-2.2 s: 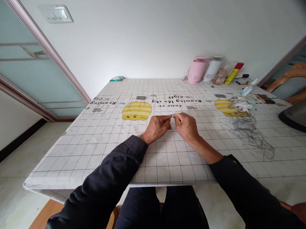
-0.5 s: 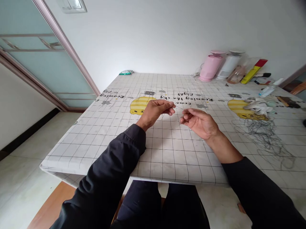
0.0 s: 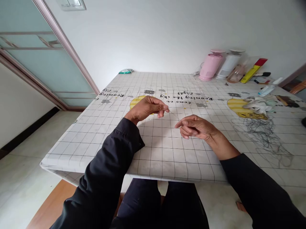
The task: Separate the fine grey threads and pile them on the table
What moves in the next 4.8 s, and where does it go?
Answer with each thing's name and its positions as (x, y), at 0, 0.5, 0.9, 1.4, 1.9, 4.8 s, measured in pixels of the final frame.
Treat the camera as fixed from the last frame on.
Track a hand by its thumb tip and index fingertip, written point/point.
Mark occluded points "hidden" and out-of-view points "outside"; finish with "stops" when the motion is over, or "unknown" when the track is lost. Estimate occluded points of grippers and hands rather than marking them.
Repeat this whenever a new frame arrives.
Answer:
fine grey thread: (173, 119) (168, 119) (170, 114) (172, 113) (173, 113) hidden
left hand: (169, 107)/(166, 112) (167, 108)/(165, 112) (166, 104)/(161, 110) (165, 101)/(164, 106) (166, 104)/(164, 107) (169, 123)/(168, 128)
right hand: (183, 121)/(176, 127) (181, 119)/(171, 131) (183, 113)/(176, 123) (180, 117)/(179, 119) (178, 119)/(179, 124) (265, 103)/(260, 110)

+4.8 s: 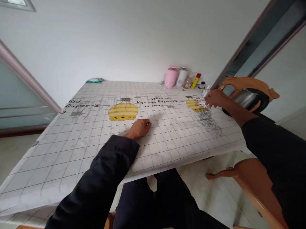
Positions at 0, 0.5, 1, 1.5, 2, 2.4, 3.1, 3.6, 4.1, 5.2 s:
fine grey thread: hidden hidden (217, 125) (224, 119) (220, 111) (213, 108) (208, 109) (192, 104) (153, 115) (153, 115)
left hand: (149, 124)/(149, 128) (150, 124)/(148, 127) (151, 123)/(148, 127) (151, 123)/(148, 127) (151, 124)/(148, 127) (151, 124)/(148, 127) (151, 124)/(148, 127) (153, 120)/(150, 124) (155, 114)/(153, 118) (151, 116)/(152, 112)

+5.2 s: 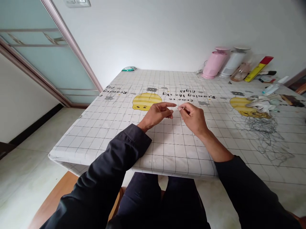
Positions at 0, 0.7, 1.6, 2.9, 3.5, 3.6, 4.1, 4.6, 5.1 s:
fine grey thread: (176, 110) (179, 111) (180, 110) (178, 111) (175, 114) (173, 112) (170, 112) (167, 115) (166, 112)
left hand: (174, 111)/(176, 107) (171, 116)/(179, 113) (177, 117)/(175, 106) (173, 111)/(173, 105) (173, 111)/(174, 112) (170, 108)/(171, 109) (165, 105)/(165, 106) (162, 107)/(163, 109) (163, 104)/(161, 107)
right hand: (179, 108)/(179, 112) (181, 110)/(184, 118) (183, 109)/(184, 117) (182, 109)/(184, 117) (175, 112)/(176, 118) (175, 111)/(175, 116) (177, 115)/(175, 120) (172, 118)/(170, 124) (178, 109)/(170, 120)

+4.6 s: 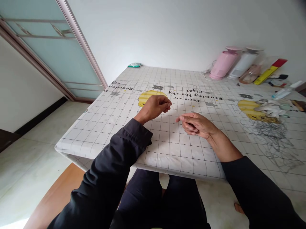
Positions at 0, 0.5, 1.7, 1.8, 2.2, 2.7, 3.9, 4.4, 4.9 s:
fine grey thread: (175, 113) (173, 111) (175, 101) (169, 99) (151, 92) (159, 92) (113, 104) (112, 105) hidden
left hand: (170, 105)/(170, 107) (171, 102)/(168, 105) (173, 112)/(171, 113) (176, 116)/(174, 116) (178, 121)/(177, 119) (177, 122)/(177, 120) unknown
right hand: (179, 117)/(177, 123) (187, 108)/(177, 119) (178, 96)/(184, 103) unknown

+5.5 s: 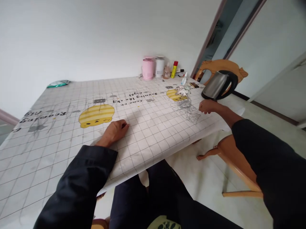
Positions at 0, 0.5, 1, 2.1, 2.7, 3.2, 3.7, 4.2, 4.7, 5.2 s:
fine grey thread: hidden (180, 103) (167, 104) (125, 112) (128, 116) (125, 116) (128, 115) stops
left hand: (128, 125)/(126, 129) (129, 125)/(126, 130) (129, 125)/(127, 129) (118, 108)/(120, 110) (127, 116)/(128, 113) (121, 113)/(123, 115) (129, 113)/(127, 117) (126, 114)/(125, 114) (124, 117)/(129, 116) (124, 118)/(130, 116)
right hand: (201, 111)/(201, 112) (181, 101)/(179, 102) (168, 102)/(167, 100) (128, 109)/(129, 111) (129, 114)/(130, 117) (127, 113)/(128, 113) (127, 113)/(124, 116) (127, 113)/(127, 117) (128, 113)/(138, 119) (126, 113)/(136, 119)

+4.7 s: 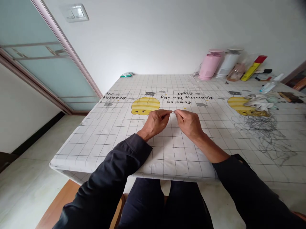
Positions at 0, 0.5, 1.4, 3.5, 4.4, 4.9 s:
fine grey thread: (173, 113) (173, 113) (175, 115) (167, 118) (166, 116) (167, 115)
left hand: (170, 115)/(174, 115) (169, 116)/(176, 116) (168, 119)/(176, 117) (163, 112)/(162, 115) (158, 107)/(157, 111) (158, 107)/(157, 111)
right hand: (175, 112)/(183, 121) (174, 112)/(182, 121) (178, 115)/(177, 121) (171, 124)/(171, 124) (175, 123)/(169, 123) (174, 122)/(174, 124)

